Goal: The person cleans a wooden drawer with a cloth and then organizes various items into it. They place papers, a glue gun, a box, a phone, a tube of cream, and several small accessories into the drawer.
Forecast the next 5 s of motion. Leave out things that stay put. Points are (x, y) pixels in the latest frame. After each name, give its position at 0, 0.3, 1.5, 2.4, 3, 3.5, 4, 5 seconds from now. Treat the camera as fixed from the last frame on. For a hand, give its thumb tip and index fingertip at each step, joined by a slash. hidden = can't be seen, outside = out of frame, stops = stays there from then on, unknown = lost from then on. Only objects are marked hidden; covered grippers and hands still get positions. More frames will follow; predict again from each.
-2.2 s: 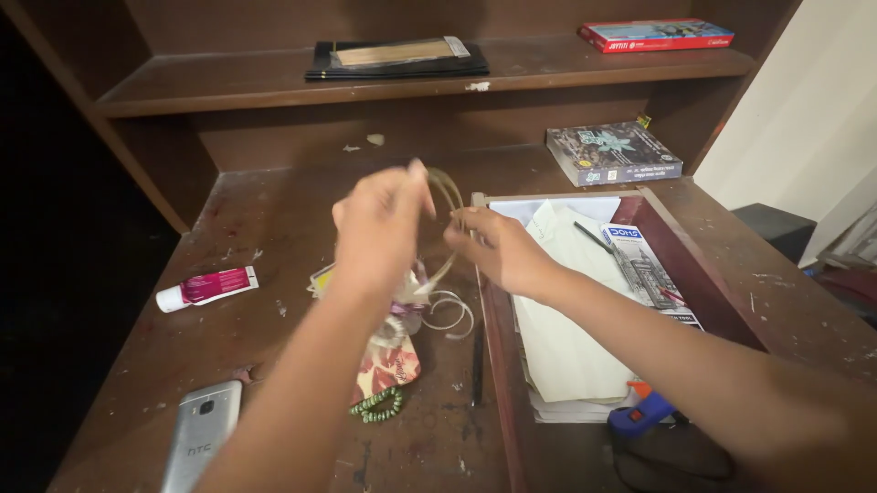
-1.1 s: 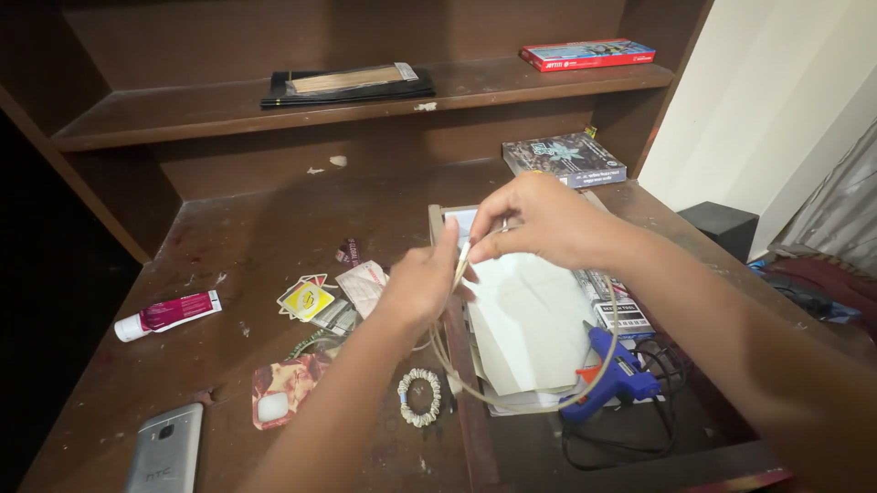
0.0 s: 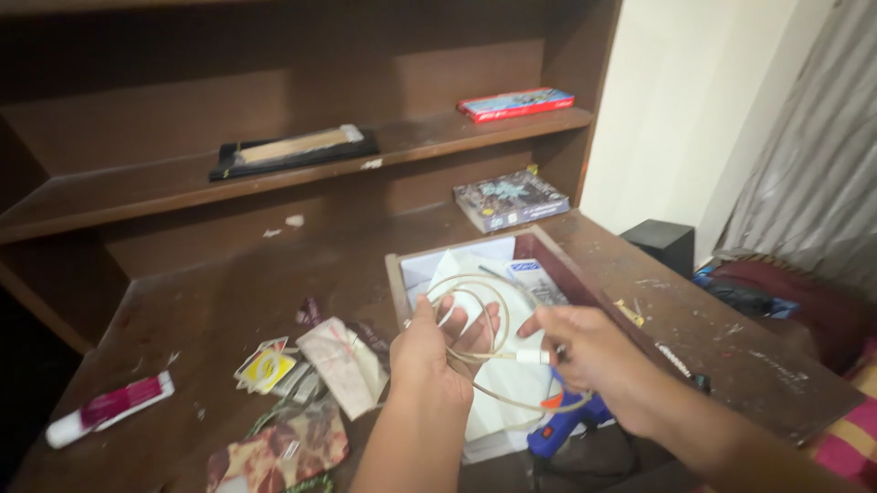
beige charging cable: (482, 336) (509, 318) (516, 329) (453, 438) stops
patterned phone case with white inside: (278, 452) (278, 452) (278, 452) (278, 452) (278, 452) (184, 465) (203, 444) (365, 348)
left hand: (418, 300)/(449, 306) (475, 248)/(461, 245) (491, 299)/(460, 290) (359, 464)/(366, 466) (349, 433)/(342, 438) (293, 475)/(269, 469) (275, 474)/(262, 469) (299, 465)/(286, 457)
right hand: (537, 313)/(525, 340) (521, 355)/(504, 363) (530, 315)/(531, 327) (485, 435)/(484, 384) (429, 388)/(435, 384) (301, 449)/(246, 399) (315, 428)/(303, 385) (478, 325)/(465, 329)

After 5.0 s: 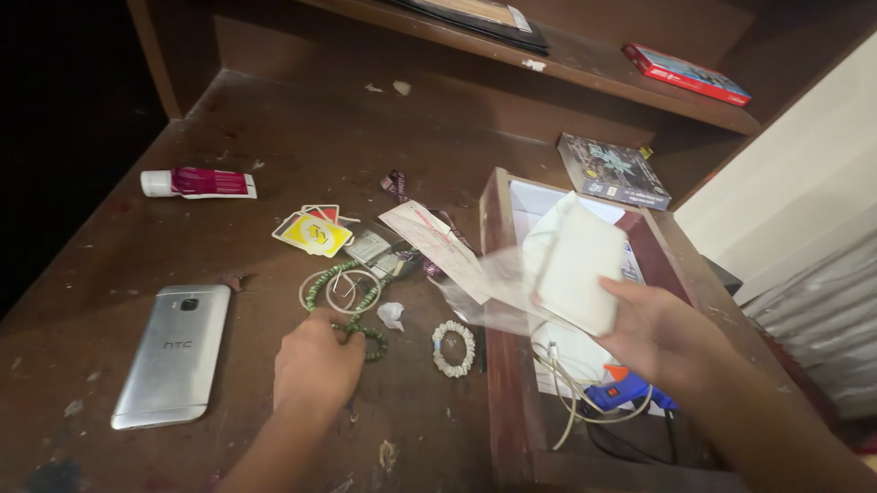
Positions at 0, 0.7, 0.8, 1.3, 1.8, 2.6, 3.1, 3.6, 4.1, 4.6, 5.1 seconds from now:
patterned phone case with white inside: (581, 267) (657, 399) (644, 398) (632, 373) (646, 402) stops
green bead necklace: (345, 304) (345, 304) (345, 304) (345, 304) (327, 286) (351, 296) (362, 305) (391, 337) (466, 359) (460, 347) (436, 337)
wooden drawer: (603, 329) (603, 329) (603, 329) (603, 329) (603, 329) (603, 329) (597, 337) (596, 323) (590, 316) (582, 311) (570, 308)
left hand: (359, 337)/(343, 323) (537, 336)/(526, 313) (556, 353)/(550, 327) (552, 378)/(535, 345) (372, 336)/(354, 282) (363, 347)/(347, 308) (353, 353)/(353, 346) (446, 306)/(428, 297) (534, 381)/(521, 362) (527, 380)/(508, 357) (499, 373)/(488, 346)
right hand: (606, 285)/(574, 281) (654, 394)/(614, 387) (633, 397)/(604, 384) (547, 428)/(546, 380) (598, 408)/(602, 380) (599, 438)/(605, 412) outside/(529, 440) (496, 467)/(518, 434) (597, 433)/(591, 408) (581, 409)/(578, 398) (568, 398)/(565, 388)

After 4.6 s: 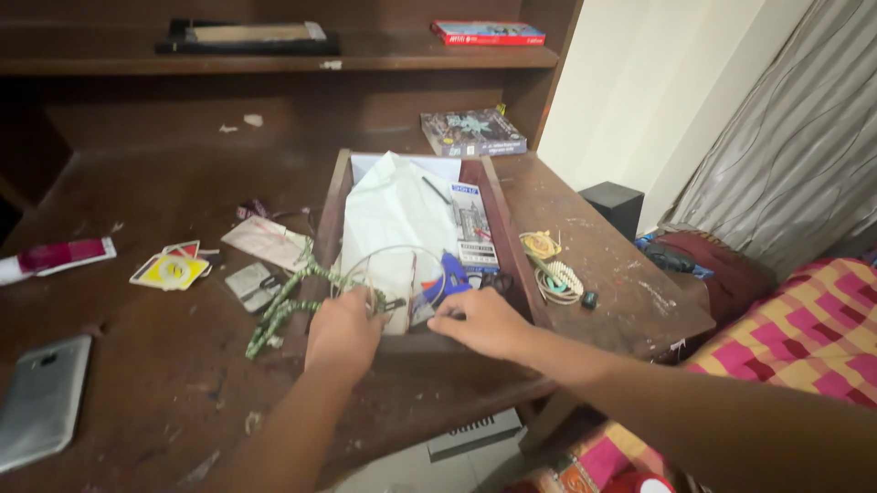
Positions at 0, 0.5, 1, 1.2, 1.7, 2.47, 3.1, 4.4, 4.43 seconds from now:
green bead necklace: (288, 301) (284, 306) (277, 300) (276, 302) (276, 295) (290, 293) (291, 287) (353, 209) (355, 204)
left hand: (388, 318)/(371, 306) (376, 323)/(364, 306) (376, 325)/(364, 310) (378, 325)/(365, 309) (353, 294)/(352, 287) (353, 292)/(356, 283) (353, 289)/(354, 280) (313, 246)/(327, 238) (311, 244)/(325, 235)
right hand: (434, 325)/(440, 320) (423, 320)/(429, 315) (425, 319)/(432, 315) (426, 318)/(433, 314) (427, 313)/(427, 308) (389, 264)/(385, 268) (460, 283)/(455, 286) (374, 140)/(376, 161) (375, 121)/(377, 149)

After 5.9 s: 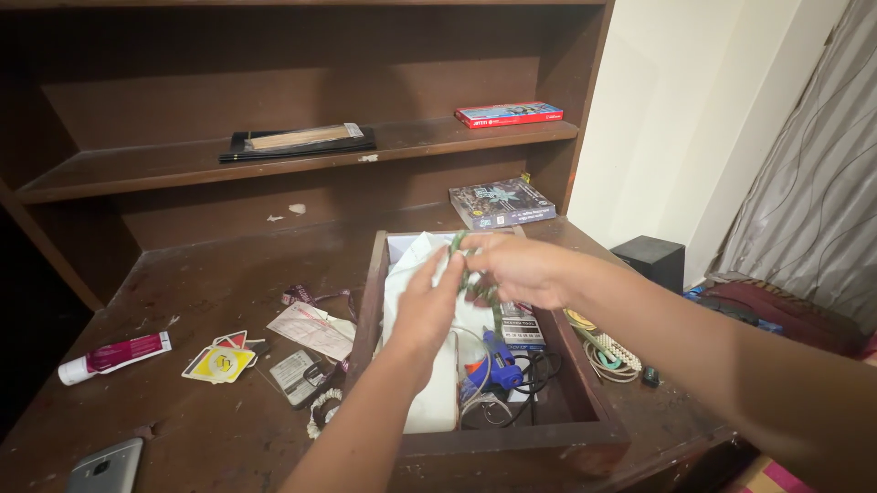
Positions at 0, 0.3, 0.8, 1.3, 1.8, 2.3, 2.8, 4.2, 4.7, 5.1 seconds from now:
green bead necklace: (466, 267) (481, 302) (459, 290) (493, 331) (497, 365) (484, 396) stops
pinkish paper slip: (312, 330) (312, 330) (312, 330) (312, 330) (312, 330) (312, 330) (257, 344) (558, 310) (520, 326) (511, 354)
left hand: (462, 253)/(447, 243) (483, 283)/(488, 309) (348, 229)/(377, 226) (466, 258)/(514, 306) (472, 290)/(457, 317) (406, 339)/(386, 335) (329, 367)/(327, 374) (451, 337)/(437, 329) (446, 346)/(431, 341) (420, 350)/(421, 335)
right hand: (451, 259)/(443, 264) (475, 240)/(465, 232) (500, 286)/(494, 302) (465, 270)/(464, 286) (479, 311)/(465, 313) (487, 322)/(500, 293) (330, 369)/(318, 349) (565, 335)/(561, 327) (543, 341)/(541, 345) (505, 381)/(503, 356)

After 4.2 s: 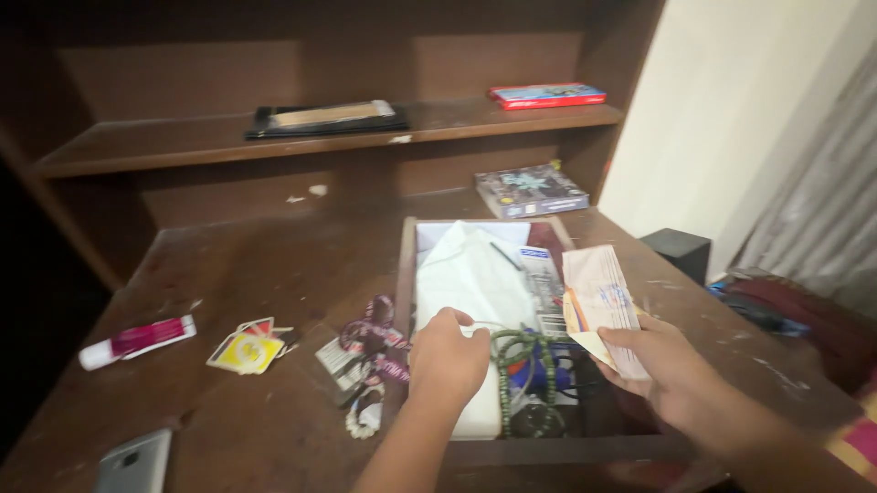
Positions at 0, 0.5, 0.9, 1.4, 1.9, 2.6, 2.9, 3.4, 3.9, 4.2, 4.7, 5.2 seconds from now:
pinkish paper slip: (600, 308) (550, 319) (542, 350) (542, 350) (542, 350) (542, 350) (542, 350) (542, 350) (542, 350) (542, 350) (542, 350) (453, 324)
purple lanyard with ID card: (367, 349) (367, 349) (367, 349) (352, 344) (356, 364) (327, 335) (348, 276) (523, 299) (587, 349) (595, 400) (585, 426) (563, 423)
left hand: (480, 333)/(464, 323) (476, 343)/(458, 336) (448, 347)/(448, 329) (339, 385)/(335, 367) (307, 412)/(301, 397) (310, 388)/(273, 376) (362, 353)/(307, 322) (492, 324)/(495, 308) (538, 375)/(498, 349) (483, 356)/(465, 358) (476, 357)/(454, 357) (465, 359)/(450, 357)
right hand: (600, 331)/(594, 322) (571, 334)/(568, 338) (533, 376)/(530, 349) (354, 352)/(347, 310) (373, 385)/(326, 336) (325, 326)/(320, 320) (349, 269)/(336, 272) (516, 269)/(502, 281) (563, 336)/(559, 330) (585, 400)/(552, 382) (580, 436)/(572, 411) (487, 405)/(463, 337)

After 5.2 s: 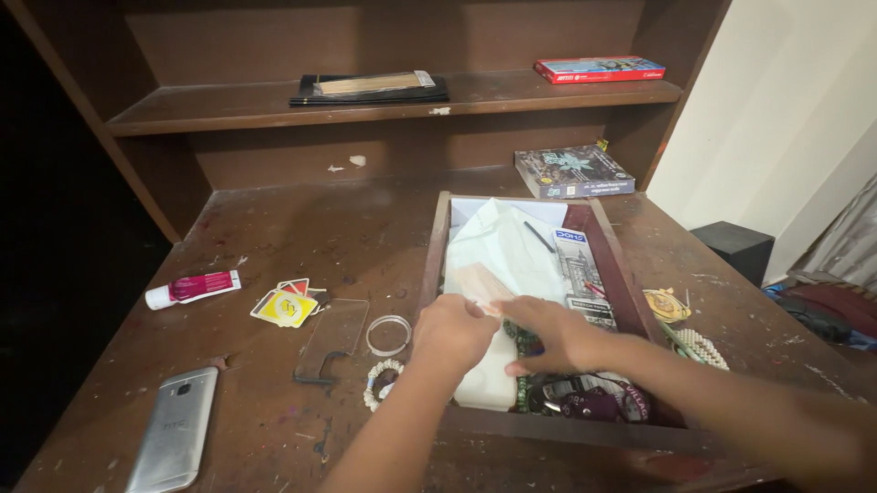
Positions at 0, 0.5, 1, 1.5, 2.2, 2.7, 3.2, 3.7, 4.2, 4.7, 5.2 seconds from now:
pinkish paper slip: (482, 288) (572, 210) (478, 266) (444, 297) stops
white bead bracelet: (382, 385) (382, 385) (382, 385) (382, 385) (382, 385) (385, 414) (379, 411) (354, 379) (495, 284) (511, 328) hidden
thin silver bangle: (388, 336) (388, 336) (388, 336) (388, 336) hidden hidden (357, 380) (346, 370) (358, 348) stops
left hand: (492, 322)/(477, 320) (489, 321)/(475, 323) (469, 326)/(459, 328) (487, 381)/(473, 377) (492, 400)/(467, 369) (493, 401)/(464, 375) (484, 394)/(465, 368) (487, 391)/(466, 366) (485, 392)/(466, 385) (481, 388)/(459, 365) (475, 397)/(457, 360)
right hand: (510, 371)/(492, 303) (551, 254)/(588, 213) (464, 322)/(462, 290) (415, 307)/(412, 273) (370, 394)/(361, 342) (386, 399)/(379, 376) (392, 384)/(384, 373) (348, 371)/(355, 354) (501, 281)/(499, 283) (522, 380)/(517, 350) (336, 364)/(331, 324)

